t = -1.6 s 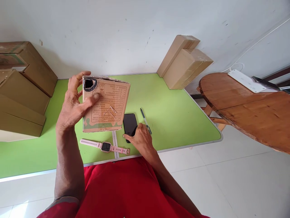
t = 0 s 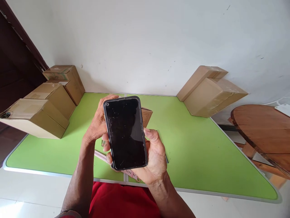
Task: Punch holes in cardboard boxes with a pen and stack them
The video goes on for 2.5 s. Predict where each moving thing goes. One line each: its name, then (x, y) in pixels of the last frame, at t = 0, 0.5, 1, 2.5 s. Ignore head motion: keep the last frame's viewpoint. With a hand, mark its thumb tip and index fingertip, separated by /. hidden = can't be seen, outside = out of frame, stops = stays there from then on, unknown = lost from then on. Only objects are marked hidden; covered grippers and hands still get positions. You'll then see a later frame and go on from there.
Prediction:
black smartphone: (126, 133) (126, 130) (127, 129) (151, 153)
right hand: (140, 125)/(113, 127) (140, 121)/(113, 123) (140, 123)/(114, 126) (152, 148)/(154, 152)

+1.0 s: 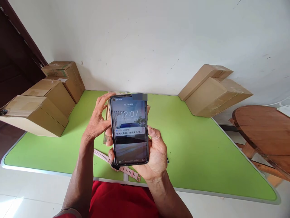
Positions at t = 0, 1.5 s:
black smartphone: (130, 130) (151, 152)
right hand: (144, 123)/(115, 125) (153, 148)/(154, 151)

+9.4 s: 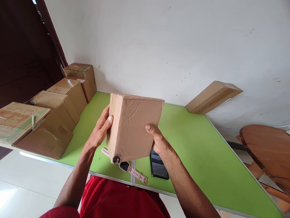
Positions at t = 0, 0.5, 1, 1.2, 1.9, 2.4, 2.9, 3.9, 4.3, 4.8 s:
plain brown cardboard box: (135, 127) (141, 120) (140, 120) (135, 124) (127, 143) (139, 136) (140, 135) (136, 132) (138, 132) (138, 134)
left hand: (112, 115)/(116, 104) (101, 126)/(109, 111) (128, 126)/(105, 102) (123, 120)/(111, 96) (131, 116)/(132, 108) (149, 119)/(139, 113) (147, 127)/(134, 117) (133, 127)/(128, 101) (137, 126)/(130, 105) (136, 127)/(130, 105)
right hand: (145, 124)/(142, 129) (160, 120)/(144, 120) (157, 127)/(147, 119) (167, 122)/(179, 110) (138, 123)/(135, 118) (151, 124)/(150, 114) (145, 131)/(154, 112) unknown

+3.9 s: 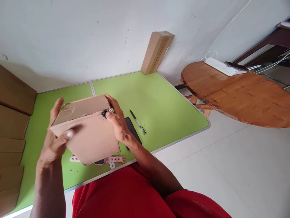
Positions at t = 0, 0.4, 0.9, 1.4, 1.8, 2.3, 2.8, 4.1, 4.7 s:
clear pen with black cap: (138, 122) (138, 122) (140, 121) (133, 126) (134, 125) (144, 123) (140, 118) (130, 118) (130, 118)
black smartphone: (132, 131) (132, 131) (132, 131) (132, 131) (132, 131) (132, 131) (132, 131) (131, 136) (117, 133)
plain brown cardboard box: (87, 129) (91, 127) (93, 129) (94, 128) (93, 128) (92, 128) (89, 129) (89, 131) (84, 130)
left hand: (74, 130)/(62, 98) (81, 124)/(69, 100) (82, 125)/(70, 101) (83, 125)/(69, 101) (83, 126)/(70, 102) (81, 127)/(68, 102) (80, 128)/(68, 102) (80, 131)/(67, 106) (80, 131)/(68, 107)

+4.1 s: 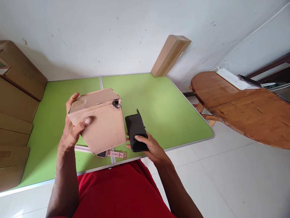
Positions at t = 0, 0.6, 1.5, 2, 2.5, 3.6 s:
black smartphone: (137, 133) (129, 123) (118, 120) (121, 122) (140, 126) (131, 131)
plain brown cardboard box: (98, 122) (92, 120) (85, 120) (86, 120) (95, 120) (101, 122)
left hand: (90, 120)/(79, 94) (91, 120)/(80, 95) (90, 121)/(79, 94) (90, 120)/(78, 93) (82, 122)/(72, 98) (88, 121)/(75, 97)
right hand: (132, 135)/(131, 132) (141, 115)/(118, 117) (134, 114)/(109, 118) (135, 113)/(112, 117) (144, 118)/(134, 120) (134, 131)/(134, 130)

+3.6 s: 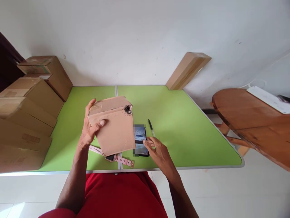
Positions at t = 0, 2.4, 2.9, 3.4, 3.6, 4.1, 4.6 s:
plain brown cardboard box: (113, 126) (67, 75) (61, 79) stops
slim taped cardboard box: (188, 71) (188, 71) (188, 71) (187, 68) (185, 69) (152, 92) (100, 108)
left hand: (104, 122)/(95, 101) (77, 91)/(70, 90) (150, 80)/(139, 75) (191, 73)/(179, 63) (187, 77)/(178, 68) (147, 104)/(142, 87) (101, 114)/(101, 109)
right hand: (143, 140)/(143, 139) (76, 92)/(76, 92) (155, 75)/(153, 76) (211, 63)/(197, 65) (200, 68)/(192, 70) (160, 107)/(162, 93) (124, 122)/(122, 104)

